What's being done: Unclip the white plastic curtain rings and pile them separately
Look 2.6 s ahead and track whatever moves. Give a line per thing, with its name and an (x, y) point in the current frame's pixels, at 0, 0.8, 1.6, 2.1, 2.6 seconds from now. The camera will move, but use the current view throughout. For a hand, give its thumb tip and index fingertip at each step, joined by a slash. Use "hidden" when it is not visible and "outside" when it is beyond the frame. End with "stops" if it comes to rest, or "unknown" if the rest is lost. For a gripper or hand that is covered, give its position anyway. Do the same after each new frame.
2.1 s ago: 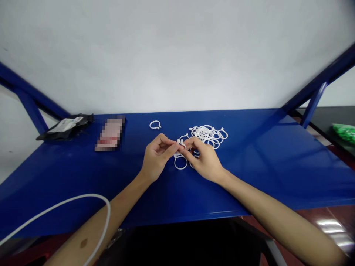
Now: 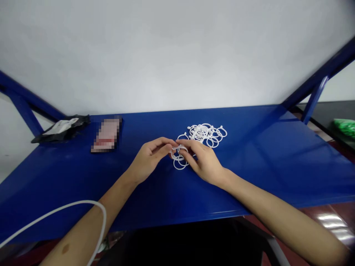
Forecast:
white plastic curtain ring: (178, 153) (180, 160) (185, 159) hidden hidden
left hand: (172, 145)/(177, 146) (180, 149)/(175, 150) (170, 144)/(166, 137) stops
right hand: (182, 152)/(175, 142) (181, 155)/(180, 157) (201, 125)/(199, 126) (171, 174)/(169, 173) (175, 166)/(173, 166)

